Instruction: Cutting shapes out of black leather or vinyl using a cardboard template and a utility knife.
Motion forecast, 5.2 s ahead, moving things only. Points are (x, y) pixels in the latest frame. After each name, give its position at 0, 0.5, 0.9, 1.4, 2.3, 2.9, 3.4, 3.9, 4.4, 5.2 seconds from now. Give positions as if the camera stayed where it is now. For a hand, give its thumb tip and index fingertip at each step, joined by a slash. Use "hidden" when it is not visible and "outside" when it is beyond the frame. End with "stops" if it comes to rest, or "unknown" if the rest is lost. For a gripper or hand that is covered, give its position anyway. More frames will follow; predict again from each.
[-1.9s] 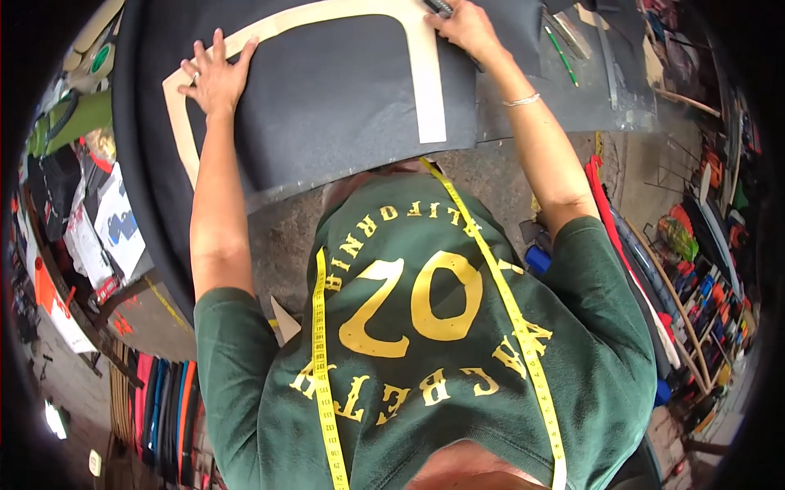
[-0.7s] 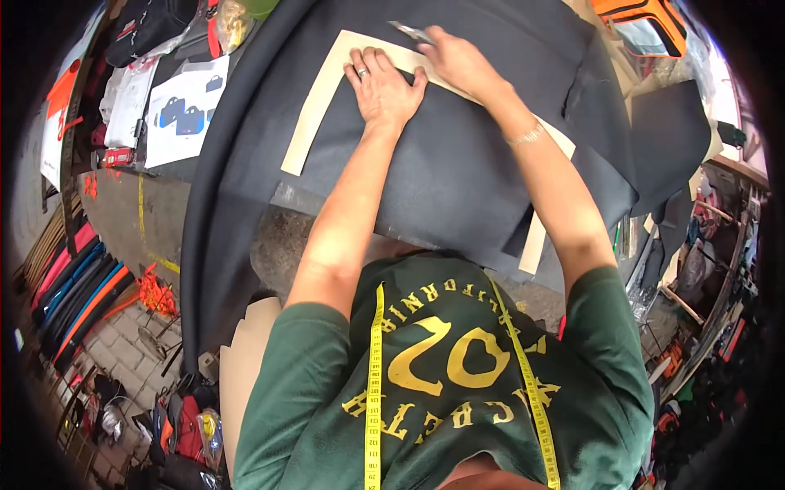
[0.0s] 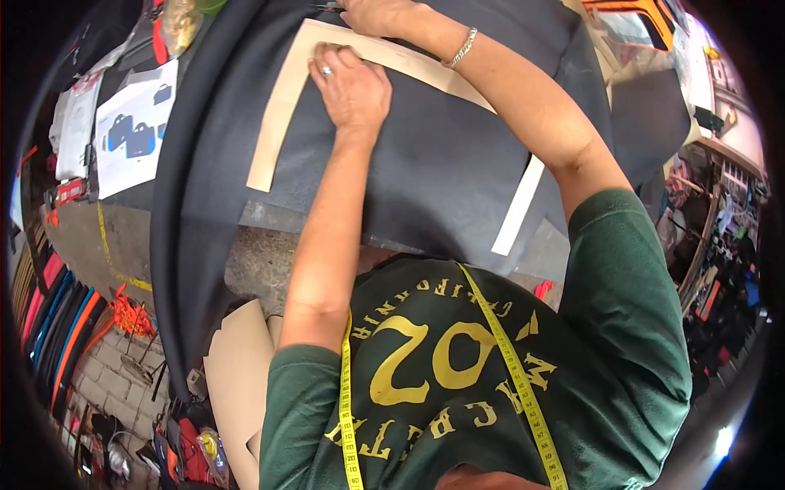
silver utility knife: (331, 6) (473, 68) (535, 122) (563, 197) (186, 111) hidden hidden (346, 263) (237, 106) (233, 216)
roll of black vinyl: (175, 165) (175, 165) (175, 165) (175, 165) (175, 165) (175, 165) (175, 165) (175, 165) (172, 141) (181, 139)
left hand: (377, 59)/(351, 49) (347, 57)/(317, 51) (353, 56)/(293, 45) (347, 51)/(295, 35) (317, 69)/(312, 65) (369, 61)/(366, 44) (409, 57)/(410, 57) (273, 110)/(271, 59) (172, 259)/(161, 230) (175, 253)/(156, 226)
right hand: (351, 12)/(357, 8) (482, 80)/(488, 75) (538, 135)/(546, 130) (566, 213)/(573, 210) (220, 138)/(227, 96) (296, 34)/(313, 16) (267, 225)/(262, 175) (350, 279)/(364, 249) (272, 111)/(265, 86) (260, 232)/(257, 209)

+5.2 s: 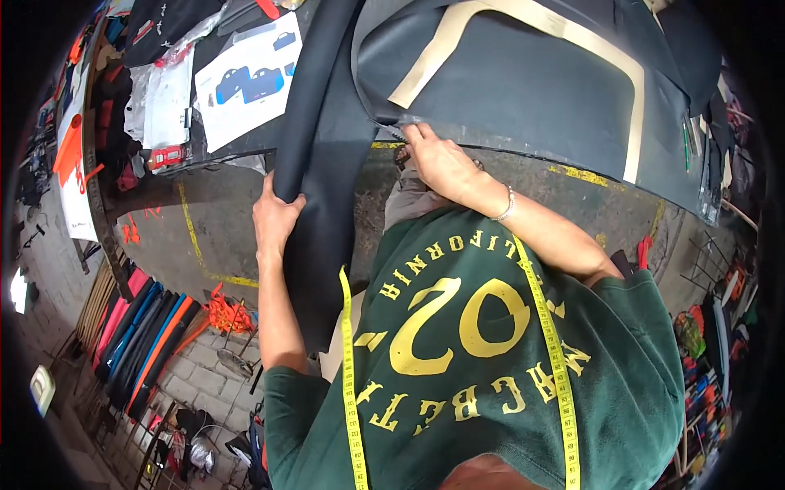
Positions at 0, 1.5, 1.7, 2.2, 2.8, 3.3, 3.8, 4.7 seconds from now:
silver utility knife: (392, 129) (607, 115) stops
U-shaped cardboard template: (558, 26) (558, 26) (558, 26) (558, 26) (558, 26) (558, 26) (558, 26) (503, 209)
roll of black vinyl: (313, 80) outside hidden hidden hidden hidden hidden hidden
left hand: (305, 195)/(281, 170) (334, 280)/(310, 248) (344, 261)/(325, 237) (405, 21)/outside outside (566, 99)/(598, 79) (569, 149)/(603, 132) outside
right hand: (416, 153)/(411, 131) outside unknown

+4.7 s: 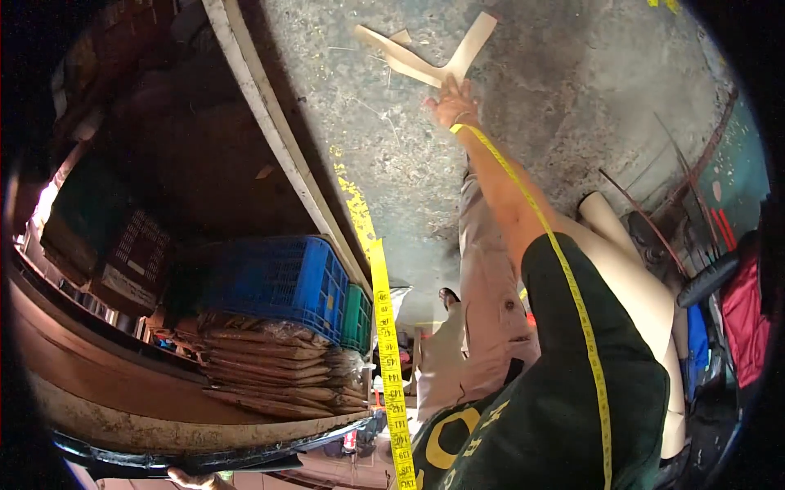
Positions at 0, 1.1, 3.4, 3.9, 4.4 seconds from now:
silver utility knife: (144, 454) (144, 454) (126, 380) (74, 394) hidden
left hand: (192, 462)/(162, 457) (157, 419)/(124, 414) (131, 350)/(128, 357) (87, 364)/(72, 357) unknown

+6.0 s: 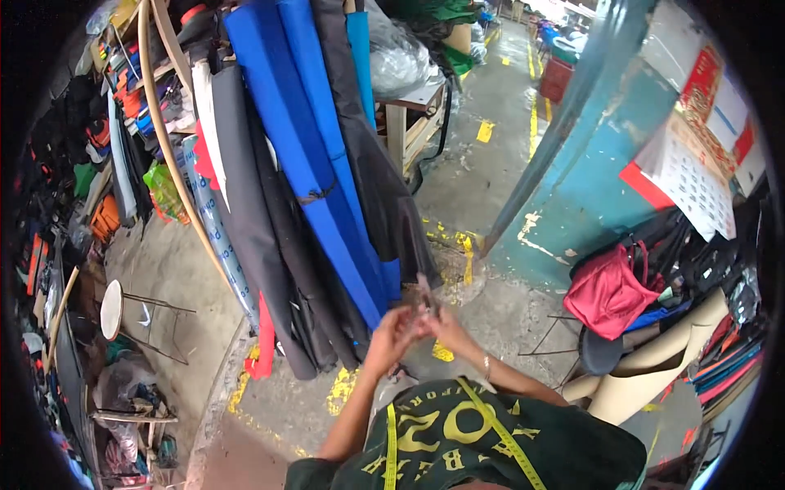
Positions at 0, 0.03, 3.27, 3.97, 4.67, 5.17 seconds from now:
silver utility knife: (424, 294) (428, 287) hidden hidden hidden (395, 71)
blue fabric roll: (329, 129) (329, 129) (445, 141) (492, 112) (441, 46) (379, 89)
left hand: (421, 336)/(409, 316) (413, 323)/(402, 305) (437, 177)/(399, 141) (511, 90)/(474, 62) outside (391, 42)/(376, 25)
right hand: (428, 315)/(424, 309) (430, 308)/(427, 301) (452, 164)/(443, 160) (486, 133)/(489, 127) (456, 17)/(450, 14) (386, 68)/(390, 71)

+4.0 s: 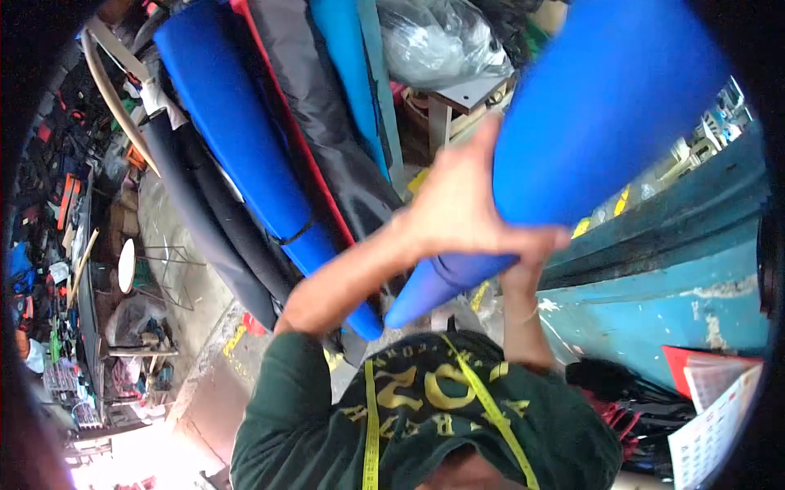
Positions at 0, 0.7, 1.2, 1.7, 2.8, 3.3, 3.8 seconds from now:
silver utility knife: hidden hidden (429, 55) (435, 43) (415, 273) (414, 310) (344, 197)
blue fabric roll: (540, 184) (482, 45) (406, 76) (414, 98) (418, 154) stops
black lining fabric sheet: (331, 135) (331, 135) (331, 135) (331, 135) (353, 221) (318, 268) (309, 297)
left hand: (553, 239)/(512, 124) outside (421, 15)/outside (404, 73)/(391, 64) (322, 211)/(304, 197) (274, 278)/(275, 266) (268, 309)/(265, 309)
right hand: (506, 234)/(526, 206) outside (413, 52)/(424, 53) (414, 53)/(422, 55) (414, 283)/(408, 280) (413, 316)/(411, 312) (338, 202)/(341, 192)

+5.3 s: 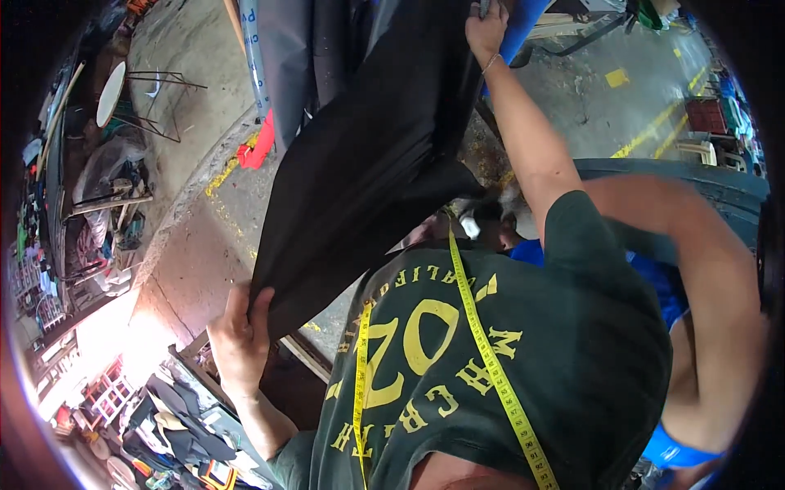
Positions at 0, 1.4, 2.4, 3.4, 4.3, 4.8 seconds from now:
silver utility knife: (483, 7) (445, 52) outside hidden hidden (396, 138)
black lining fabric sheet: (362, 171) (322, 164) (304, 187) (295, 220) (332, 274) (353, 284)
left hand: (270, 293)/(261, 292) (180, 282)/(182, 269) (206, 346)/(203, 338) (255, 425)/(248, 420) (281, 436)/(282, 438) (298, 426)/(299, 432)
right hand: (479, 5)/outside (438, 63)/(450, 56) outside (371, 27)/(358, 17) (392, 120)/(394, 110) (399, 147)/(407, 144)

